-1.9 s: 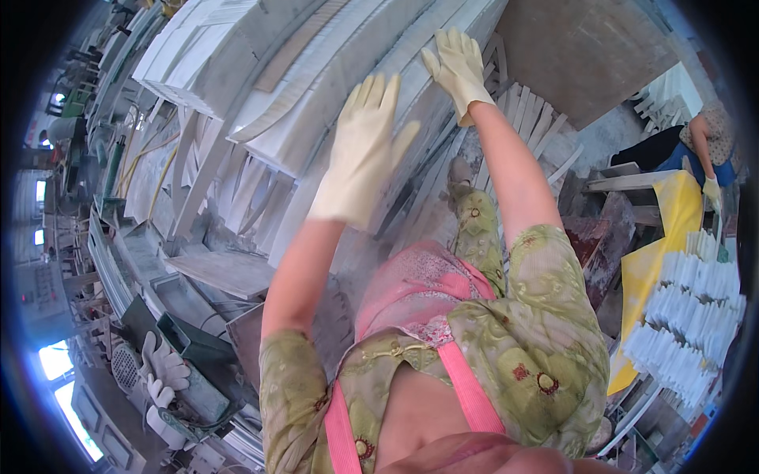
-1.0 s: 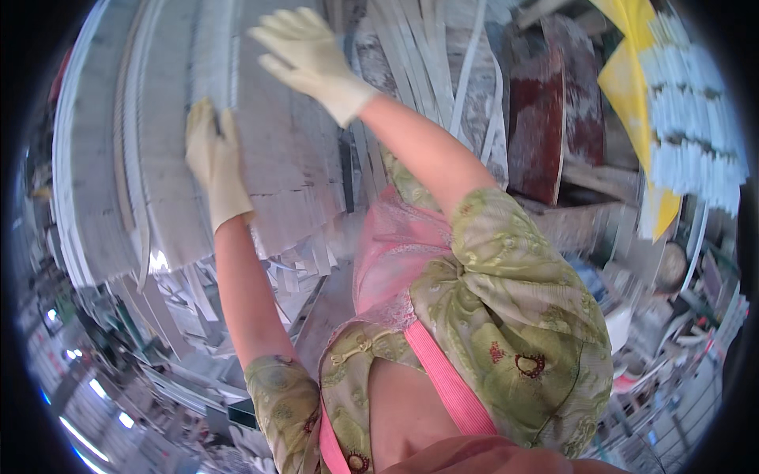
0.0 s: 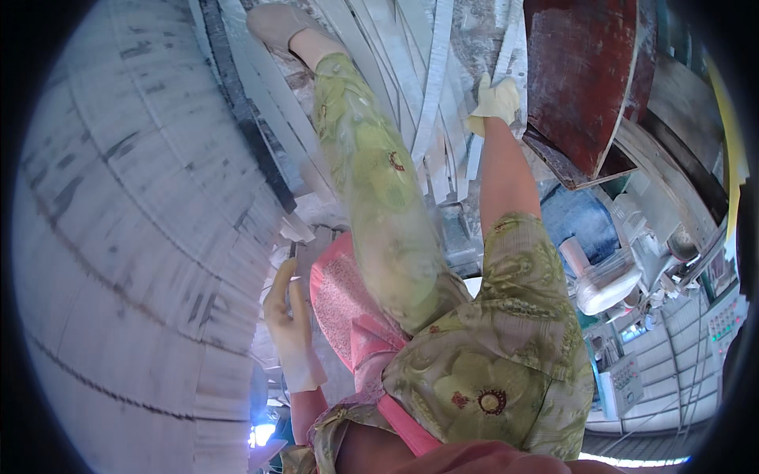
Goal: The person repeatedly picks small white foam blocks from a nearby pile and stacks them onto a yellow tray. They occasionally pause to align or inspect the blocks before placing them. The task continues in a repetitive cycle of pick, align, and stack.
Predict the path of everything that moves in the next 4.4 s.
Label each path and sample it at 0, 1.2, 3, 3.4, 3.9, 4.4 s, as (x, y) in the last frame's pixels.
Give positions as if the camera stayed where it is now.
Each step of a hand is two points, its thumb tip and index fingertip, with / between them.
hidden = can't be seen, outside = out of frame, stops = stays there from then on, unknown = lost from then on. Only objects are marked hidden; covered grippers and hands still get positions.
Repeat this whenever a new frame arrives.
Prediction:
long thin white strips: (503, 69) hidden hidden (84, 432) hidden hidden
left hand: (293, 284)/(290, 266) outside (212, 463)/(225, 466) (184, 446)/(200, 433) (169, 438)/(180, 421) (142, 404)/(131, 406)

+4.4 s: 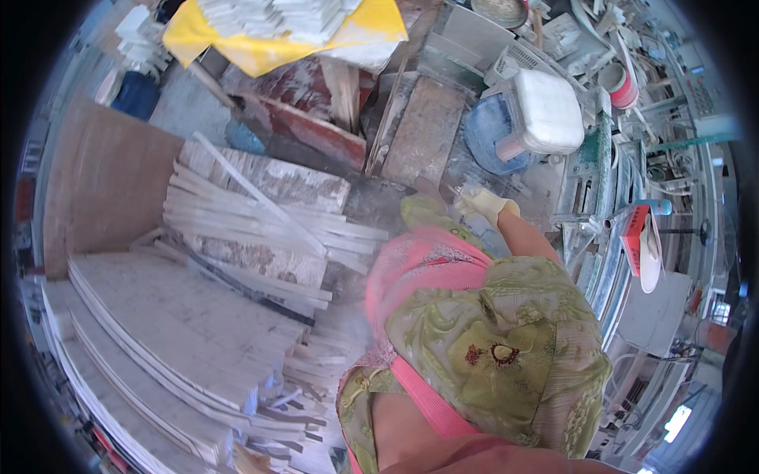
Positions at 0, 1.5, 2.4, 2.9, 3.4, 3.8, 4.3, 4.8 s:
small stack of white square tiles: hidden outside outside (368, 32) (365, 33) (367, 46) (373, 35) (370, 34)
left hand: (242, 449)/(229, 442) (460, 21)/(452, 21) outside (370, 22)/(360, 42) (364, 19)/(361, 39) (358, 31)/(351, 41) (368, 22)/(357, 33) (367, 20)/(355, 41)
right hand: (461, 196)/(458, 201) outside outside outside outside outside outside outside

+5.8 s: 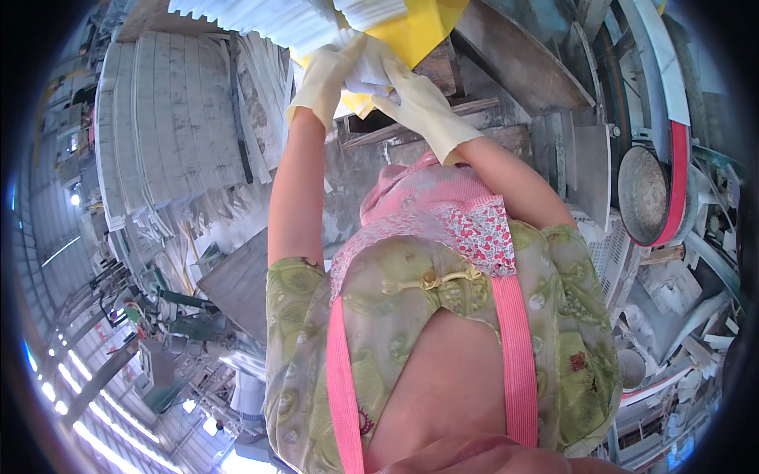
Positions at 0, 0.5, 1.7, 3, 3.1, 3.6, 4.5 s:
small stack of white square tiles: (368, 66) (360, 77) (358, 69) (351, 58) (353, 59) (370, 66) hidden
few white square tiles: hidden (680, 105) (668, 75) (362, 50) (362, 49) hidden hidden
single white square tile: hidden hidden hidden (591, 235) (591, 235) (591, 235) (577, 230)
left hand: (366, 36)/(350, 55) (354, 56)/(333, 55) (368, 51)/(337, 59) (357, 20)/(348, 24) (357, 21)/(350, 27) (387, 38)/(373, 45) (534, 80)/(503, 64)
right hand: (375, 96)/(385, 59) (410, 75)/(407, 59) (660, 94)/(665, 65) (343, 39)/(343, 16) (354, 38)/(347, 26) (640, 152)/(622, 135) (587, 211)/(601, 217)

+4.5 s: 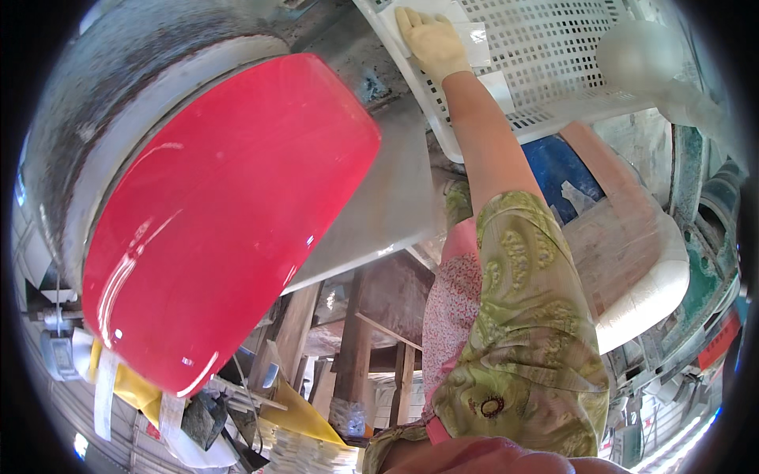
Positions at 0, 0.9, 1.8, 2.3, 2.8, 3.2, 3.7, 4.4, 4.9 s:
small stack of white square tiles: hidden hidden (376, 443) (379, 426) (379, 440) (381, 436) (377, 442) (368, 436) (368, 440)
single white square tile: (460, 43) (391, 330) (371, 436) hidden hidden hidden hidden hidden hidden
few white square tiles: hidden hidden (173, 443) (136, 309) (144, 362) (142, 373) (147, 358) (357, 473) (368, 465)
left hand: (321, 404)/(326, 393) (351, 462)/(353, 445) (366, 452)/(372, 445) (370, 430)/(382, 433) (370, 452)/(379, 447) (374, 447)/(382, 443) (364, 449)/(373, 446) (357, 435)/(370, 441) (355, 446)/(370, 443)
right hand: (414, 44)/(402, 16) (423, 372)/(397, 333) (328, 460)/(324, 450) (144, 238)/(124, 272) (154, 304)/(139, 325) (147, 325)/(135, 331) (140, 325)/(135, 326) (358, 449)/(358, 439) (386, 435)/(368, 427)

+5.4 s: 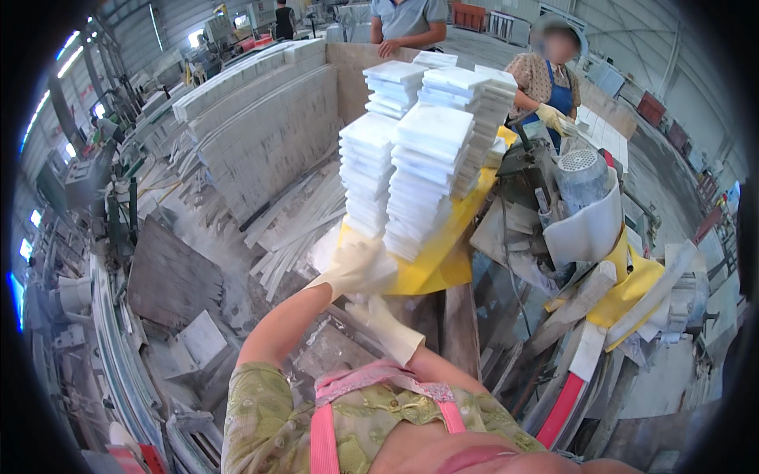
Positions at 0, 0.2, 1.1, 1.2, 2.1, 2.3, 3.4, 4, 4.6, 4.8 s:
small stack of white square tiles: (371, 270) (366, 269) (362, 269) (360, 269) (365, 271) (360, 264) (367, 271) (228, 291) (165, 284) (169, 247)
left hand: (374, 280)/(372, 250) (364, 291)/(372, 242) (348, 269)/(337, 255) (346, 269)/(336, 256) (362, 287)/(354, 240) (364, 293)/(350, 242) (376, 295)/(361, 251) (233, 300)/(215, 289) (169, 288)/(152, 282) (172, 251)/(160, 242)
right hand: (350, 304)/(356, 287) (396, 282)/(397, 273) (379, 267)/(375, 252) (380, 265)/(376, 250) (373, 266)/(374, 248) (368, 260)/(367, 245) (390, 265)/(383, 253) (315, 250)/(317, 241) (281, 208)/(278, 217) (283, 205)/(281, 215)

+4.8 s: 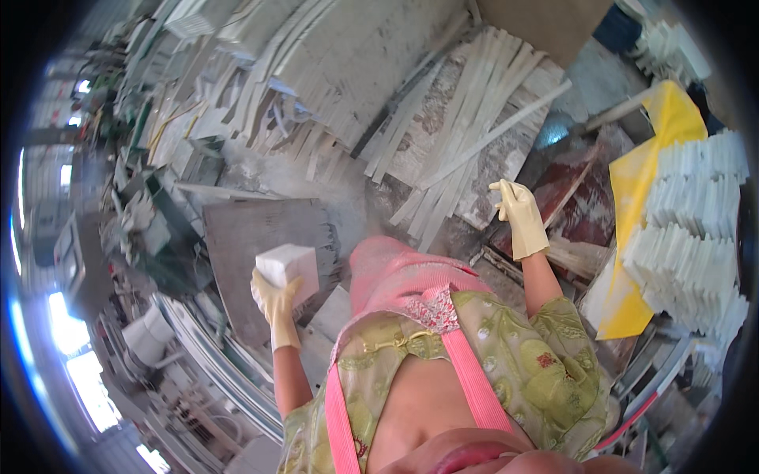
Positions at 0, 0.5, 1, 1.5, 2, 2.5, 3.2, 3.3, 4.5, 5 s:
small stack of white square tiles: (288, 273) (359, 100) (377, 11) outside outside outside outside stops
left hand: (299, 279)/(264, 265) (357, 123)/(346, 77) (379, 26)/outside outside outside outside outside outside outside outside
right hand: (505, 182)/(494, 191) (511, 209)/(502, 213) (496, 111)/(493, 112) (475, 9)/(470, 21) (491, 19)/(487, 31) (489, 9)/(486, 23) outside outside outside outside

